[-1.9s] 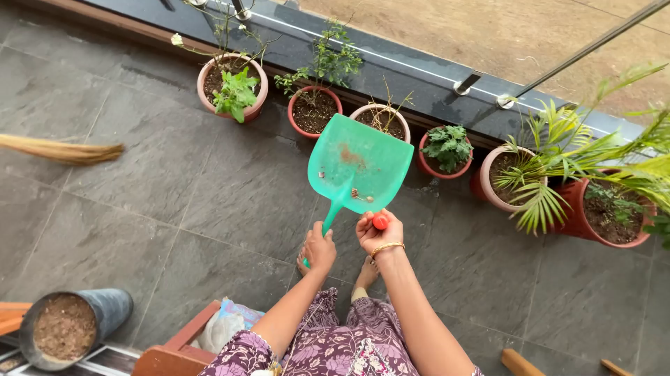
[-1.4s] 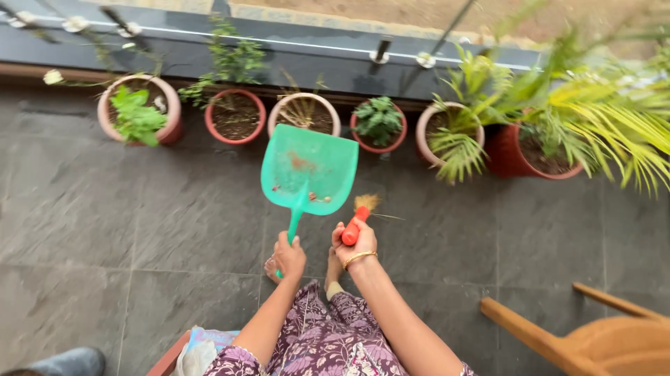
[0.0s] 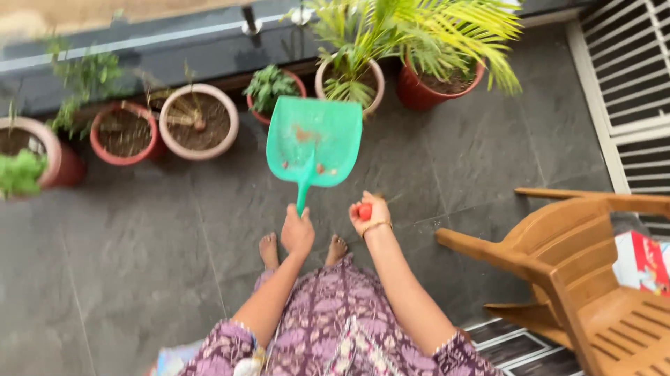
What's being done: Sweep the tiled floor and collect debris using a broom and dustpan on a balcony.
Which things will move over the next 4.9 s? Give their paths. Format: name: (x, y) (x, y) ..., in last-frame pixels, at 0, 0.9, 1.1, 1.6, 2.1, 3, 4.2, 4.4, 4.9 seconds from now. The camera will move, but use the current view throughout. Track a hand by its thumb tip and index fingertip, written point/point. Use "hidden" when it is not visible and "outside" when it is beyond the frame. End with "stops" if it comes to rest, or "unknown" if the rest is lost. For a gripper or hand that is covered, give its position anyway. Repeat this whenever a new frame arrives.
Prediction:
green plastic dustpan: (313, 149) (202, 168) (178, 180) (160, 195) (145, 214) (23, 300) outside outside outside
grass broom with red handle: (366, 210) (287, 199) (275, 208) (262, 206) (250, 219) (130, 271) (55, 270) (43, 282) outside
left hand: (306, 210)/(297, 211) (259, 221)/(252, 229) (243, 229)/(238, 238) (232, 234)/(229, 241) (223, 243)/(221, 250) (121, 302)/(128, 307) (26, 319)/(48, 314) (10, 333)/(38, 322) outside
right hand: (365, 193)/(366, 198) (282, 187)/(282, 181) (269, 196)/(269, 191) (254, 196)/(253, 193) (239, 210)/(239, 208) (115, 263)/(118, 266) (35, 272)/(40, 271) (21, 285)/(32, 284) outside

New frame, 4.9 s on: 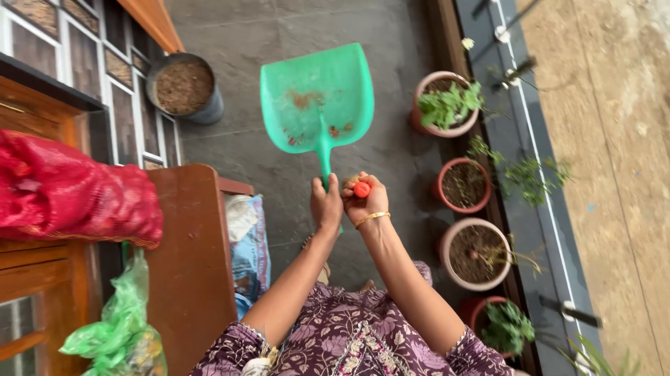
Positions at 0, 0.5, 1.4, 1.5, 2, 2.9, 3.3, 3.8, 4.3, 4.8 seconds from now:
green plastic dustpan: (318, 109) (279, 57) outside outside outside outside outside outside outside outside
grass broom with red handle: (360, 187) (315, 132) outside outside outside outside outside outside outside outside
left hand: (331, 175)/(332, 183) (297, 126)/(298, 138) outside outside outside outside outside outside outside outside
right hand: (361, 176)/(362, 174) (319, 127)/(321, 125) outside outside outside outside outside outside outside outside

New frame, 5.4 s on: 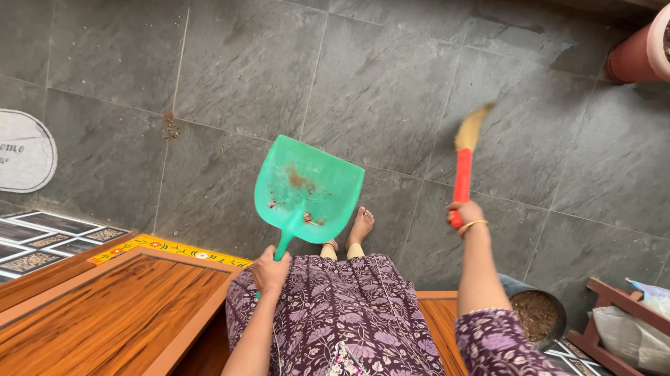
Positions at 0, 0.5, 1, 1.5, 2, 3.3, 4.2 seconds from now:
green plastic dustpan: (307, 196) (291, 187) (301, 187) (313, 169) (276, 177) (312, 197) (358, 205)
grass broom with red handle: (465, 159) (434, 137) (448, 133) (395, 151) (425, 190) (381, 224) (500, 255)
left hand: (285, 251)/(277, 257) (282, 246)/(275, 254) (294, 244)/(287, 254) (303, 227)/(296, 234) (258, 234)/(250, 241) (281, 246)/(271, 250) (311, 244)/(302, 242)
right hand: (451, 204)/(456, 203) (434, 211)/(439, 188) (442, 186)/(445, 178) (406, 228)/(411, 203) (408, 241)/(412, 232) (371, 286)/(377, 267) (474, 279)/(475, 279)

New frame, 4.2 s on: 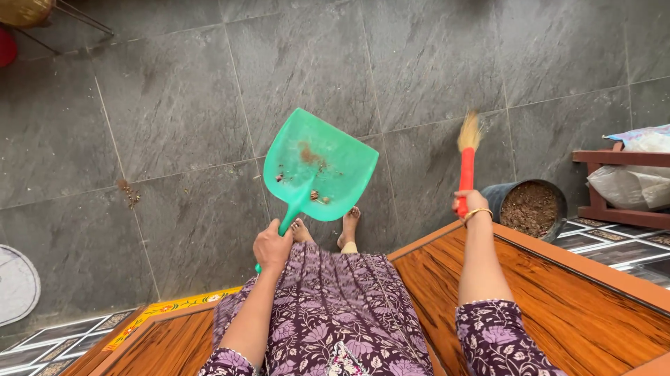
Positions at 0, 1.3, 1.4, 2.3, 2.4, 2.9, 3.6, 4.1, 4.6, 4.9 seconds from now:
green plastic dustpan: (315, 172) (196, 194) (172, 205) (264, 258) (305, 254) (406, 155) (367, 117) (348, 106) (329, 112) (306, 122)
grass broom with red handle: (468, 160) (263, 182) (231, 172) (296, 194) (305, 182) (244, 164) (259, 125) (246, 107) (179, 116) (211, 99)
left hand: (289, 228)/(279, 230) (224, 249)/(225, 256) (215, 251)/(216, 261) (300, 222)/(310, 228) (334, 207)/(345, 204) (417, 97)/(423, 90) (376, 53)/(378, 43) (350, 43)/(357, 35) (334, 49)/(340, 42) (322, 60)/(331, 60)
right hand: (456, 193)/(457, 193) (288, 189)/(279, 177) (283, 180)/(273, 168) (260, 128)/(244, 144) (270, 120)/(257, 131) (260, 116)/(254, 111) (250, 63)/(243, 60) (225, 37)/(218, 40) (193, 49)/(181, 48) (193, 35)/(188, 31)

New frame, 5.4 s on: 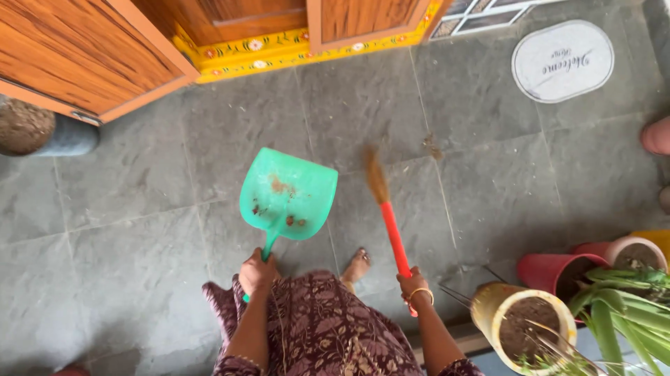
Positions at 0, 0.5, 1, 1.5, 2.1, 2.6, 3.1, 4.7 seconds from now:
green plastic dustpan: (287, 201) (315, 186) (284, 176) (280, 151) (274, 150) (289, 142) (294, 148) (331, 148)
grass broom with red handle: (388, 215) (396, 187) (337, 170) (330, 145) (350, 144) (331, 181) (358, 185) hidden
left hand: (272, 254)/(264, 259) (304, 237)/(298, 243) (275, 218)/(271, 222) (268, 190)/(264, 196) (272, 188)/(269, 197) (288, 181)/(285, 188) (290, 188)/(288, 198) (315, 180)/(309, 185)
right hand: (402, 274)/(410, 272) (402, 253)/(407, 251) (340, 226)/(346, 227) (318, 202)/(325, 207) (329, 192)/(329, 196) (325, 241)/(329, 241) (342, 258)/(349, 258) unknown

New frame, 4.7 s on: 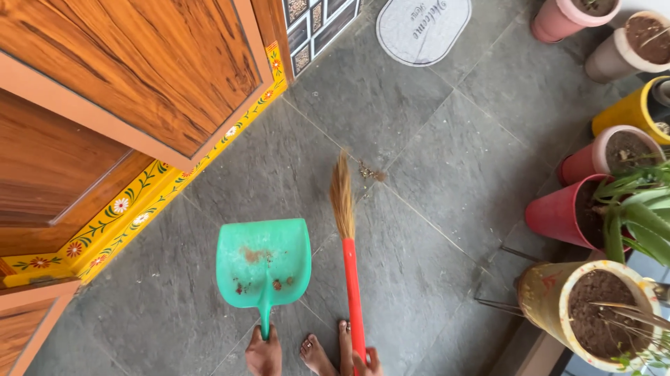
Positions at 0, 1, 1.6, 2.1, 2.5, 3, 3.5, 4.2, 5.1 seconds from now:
green plastic dustpan: (265, 269) (277, 265) (280, 259) (281, 266) (288, 267) (301, 253) (199, 321) (144, 354) (234, 278)
grass broom with red handle: hidden (401, 217) (405, 224) (396, 236) (404, 226) (393, 190) (226, 243) (263, 258) (331, 348)
left hand: (271, 323)/(269, 331) (284, 319)/(281, 331) (287, 314)/(282, 322) (285, 320)/(283, 333) (288, 318)/(284, 330) (297, 302)/(291, 313) (225, 373)/outside outside (240, 338)/(236, 353)

